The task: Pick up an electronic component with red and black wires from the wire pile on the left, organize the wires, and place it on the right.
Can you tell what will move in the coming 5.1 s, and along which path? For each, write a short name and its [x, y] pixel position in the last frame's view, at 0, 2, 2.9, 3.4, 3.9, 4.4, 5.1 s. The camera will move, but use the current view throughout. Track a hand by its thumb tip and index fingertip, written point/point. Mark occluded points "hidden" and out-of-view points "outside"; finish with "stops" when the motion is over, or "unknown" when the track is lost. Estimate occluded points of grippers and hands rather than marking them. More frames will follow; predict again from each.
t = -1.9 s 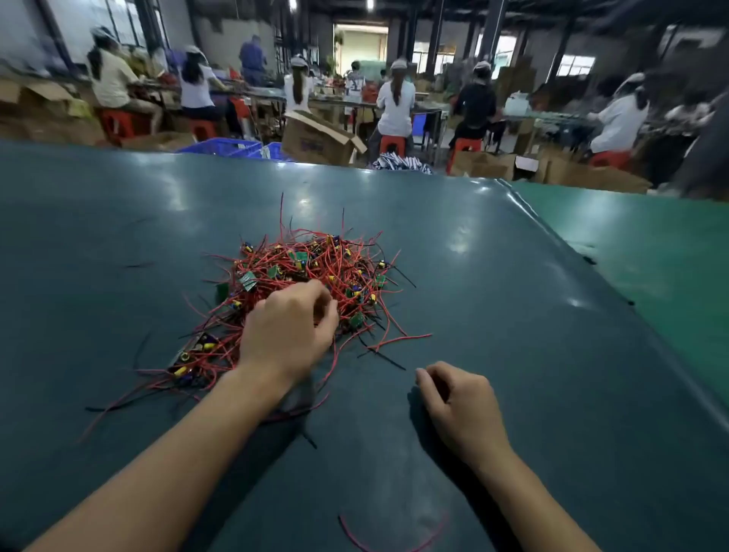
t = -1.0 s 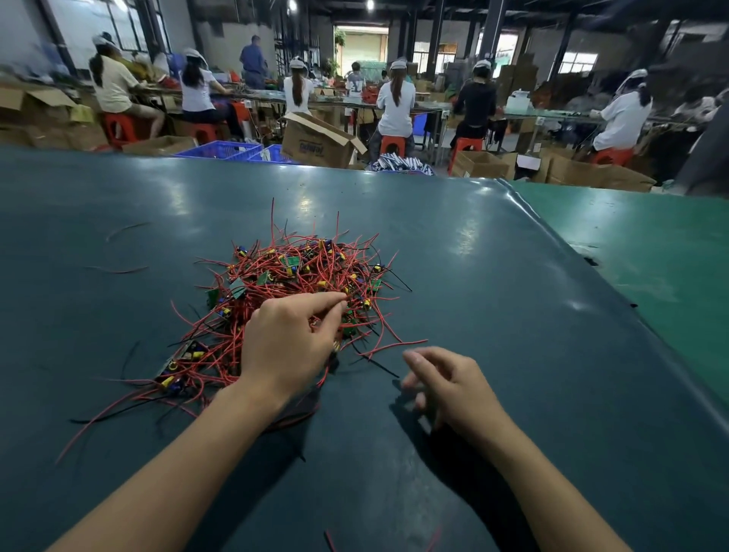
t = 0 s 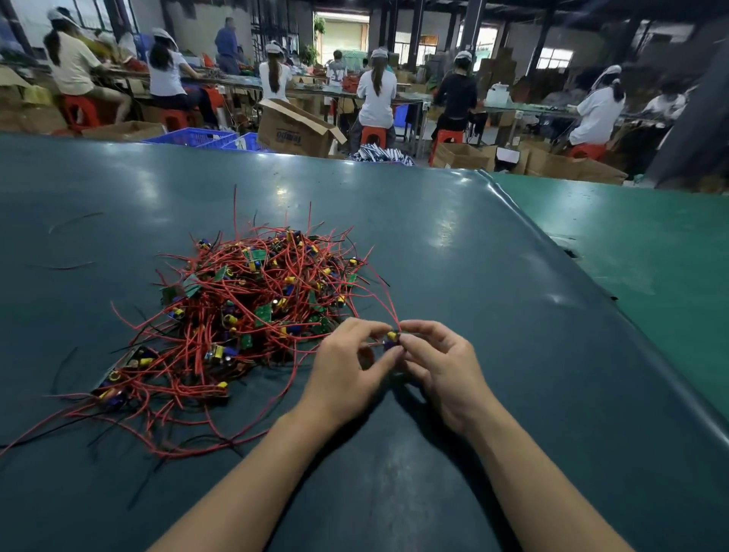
left hand: [399, 346]/[395, 327] [382, 348]/[373, 372] [369, 317]/[385, 326] [370, 311]/[378, 322] [389, 330]/[389, 331] [382, 325]/[381, 322] [390, 333]/[387, 323]
right hand: [398, 337]/[401, 328] [309, 246]/[309, 266] [396, 328]/[388, 341] [391, 339]/[390, 321] [402, 333]/[394, 339] [396, 333]/[397, 328] [406, 321]/[404, 332]

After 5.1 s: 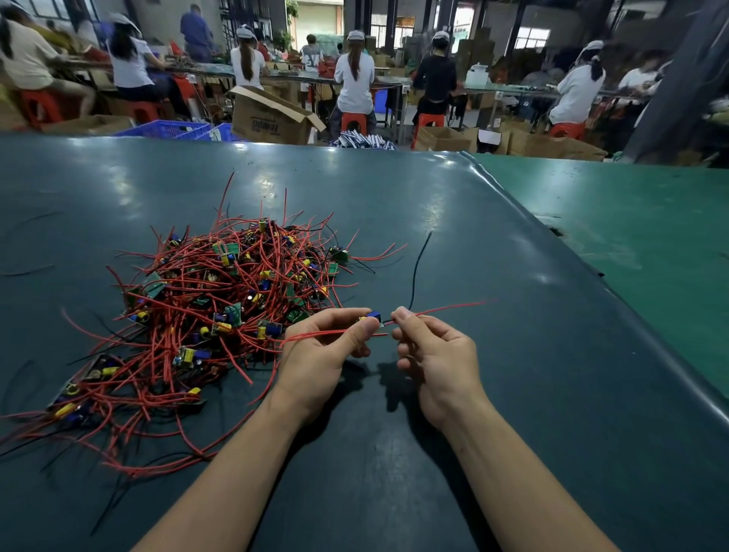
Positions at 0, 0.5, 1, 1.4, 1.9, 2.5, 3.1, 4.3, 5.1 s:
left hand: [375, 325]/[371, 314] [375, 322]/[374, 318] [379, 330]/[375, 321] [382, 333]/[377, 321] [377, 330]/[373, 318] [380, 330]/[377, 316] [361, 318]/[359, 309] [356, 322]/[355, 296] [373, 334]/[365, 308]
right hand: [392, 311]/[390, 322] [396, 316]/[394, 311] [384, 318]/[382, 329] [406, 312]/[394, 320] [444, 302]/[433, 307] [388, 323]/[387, 331] [458, 301]/[448, 312] [404, 302]/[382, 322] [430, 296]/[424, 304]

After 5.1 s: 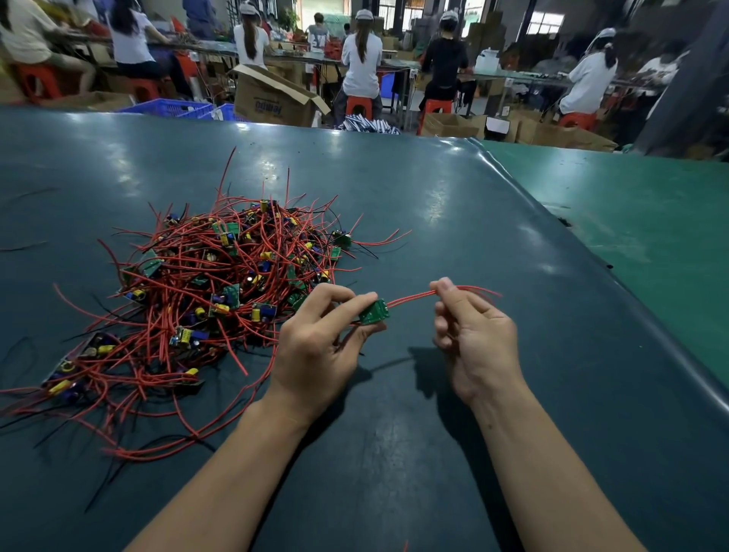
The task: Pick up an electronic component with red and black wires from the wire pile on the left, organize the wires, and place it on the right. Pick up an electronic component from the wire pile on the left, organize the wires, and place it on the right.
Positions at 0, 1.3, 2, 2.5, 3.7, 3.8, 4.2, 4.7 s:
small circuit board with red and black wires: [374, 312] [378, 323] [479, 329] [554, 333] stops
small circuit board with red and black wires: [263, 311] [263, 311] hidden hidden [385, 302] [384, 303] [373, 310] [404, 300]
left hand: [376, 318]/[368, 292] [380, 321]/[379, 290] [306, 293]/[300, 287] [273, 294]/[263, 292] [365, 301]/[369, 301] [365, 306]/[366, 293] [350, 298]/[354, 300] [370, 334]/[380, 308]
right hand: [436, 282]/[429, 289] [382, 314]/[384, 332] [511, 299]/[508, 309] [448, 303]/[443, 307] [397, 300]/[383, 310] [395, 299]/[383, 312] [371, 320]/[372, 318] [410, 294]/[399, 297]

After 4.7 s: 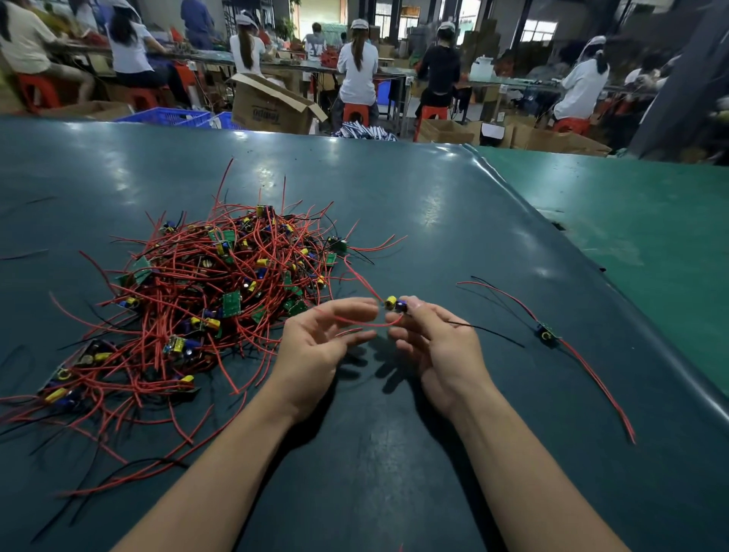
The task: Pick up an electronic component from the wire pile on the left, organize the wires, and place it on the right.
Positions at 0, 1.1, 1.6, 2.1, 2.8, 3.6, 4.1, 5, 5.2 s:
small circuit board with red and black wires: [396, 305] [365, 310] [368, 312] [366, 312] [372, 312] [335, 303] [373, 313] [379, 320] [371, 324]
left hand: [364, 339]/[374, 313] [378, 325]/[371, 298] [380, 326]/[374, 302] [379, 326]/[373, 304] [381, 328]/[376, 301] [335, 308]/[330, 282] [367, 323]/[372, 294] [379, 329]/[377, 299] [373, 333]/[369, 307]
right hand: [404, 299]/[393, 302] [386, 302]/[377, 315] [400, 298]/[392, 307] [464, 289]/[461, 298] [398, 302]/[388, 309] [348, 339]/[350, 289] [386, 307]/[387, 307] [472, 276]/[471, 282] [463, 285]/[461, 287]

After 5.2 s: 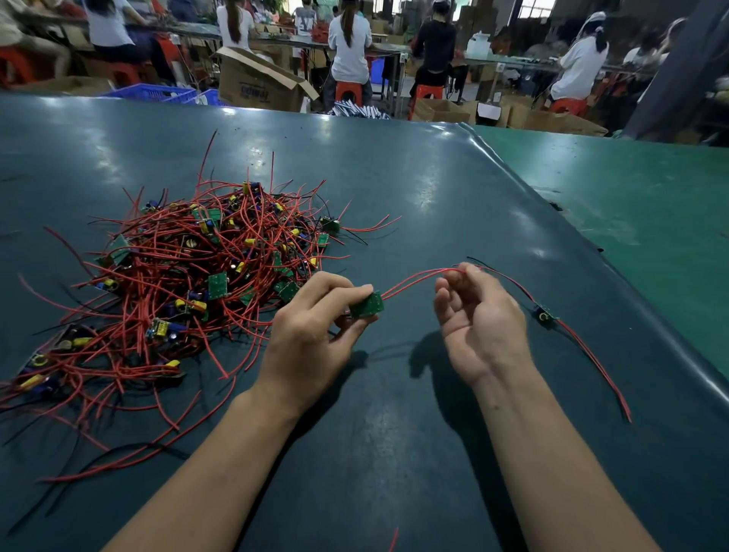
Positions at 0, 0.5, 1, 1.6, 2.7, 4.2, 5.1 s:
small circuit board with red and black wires: [366, 305] [360, 298] [375, 310] [320, 256] [355, 278] hidden [521, 321]
left hand: [367, 314]/[363, 288] [361, 308]/[355, 282] [374, 320]/[371, 294] [330, 267]/[316, 241] [368, 287]/[364, 292] [332, 264]/[356, 293] [229, 286]/[214, 270]
right hand: [460, 265]/[459, 267] [392, 280]/[376, 289] [446, 259]/[438, 270] [374, 293]/[358, 334] [378, 281]/[372, 281] [498, 286]/[481, 292] [419, 292]/[404, 291]

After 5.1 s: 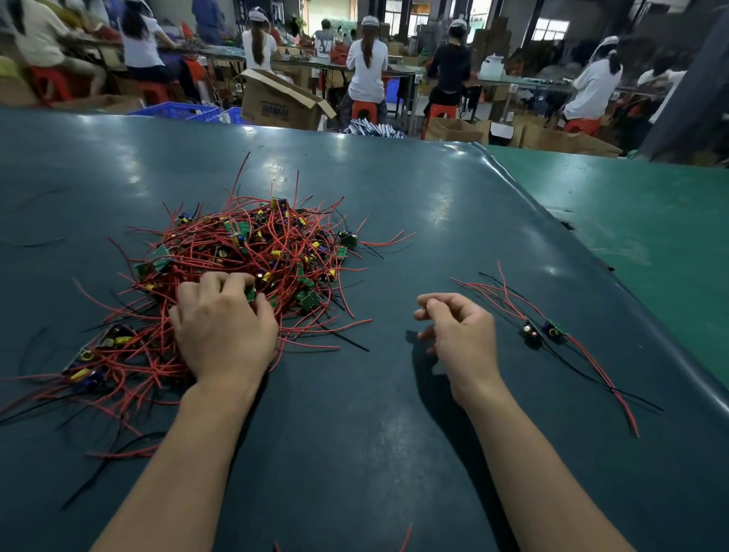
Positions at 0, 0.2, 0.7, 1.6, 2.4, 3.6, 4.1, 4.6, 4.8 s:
small circuit board with red and black wires: [249, 294] [245, 289] [286, 294] [371, 305] [388, 313] [390, 299] stops
left hand: [256, 293]/[242, 278] [247, 287]/[241, 262] [362, 298]/[362, 272] [362, 291]/[360, 292] [389, 305]/[387, 297] [389, 306]/[379, 291] [387, 303]/[385, 291] [392, 313]/[384, 297] [389, 310]/[381, 294]
right hand: [433, 304]/[419, 303] [431, 306]/[416, 304] [373, 303]/[348, 323] [386, 299]/[376, 301] [390, 301]/[387, 301] [400, 295]/[390, 297] [422, 282]/[406, 296] [441, 278]/[428, 296] [468, 275]/[451, 292]

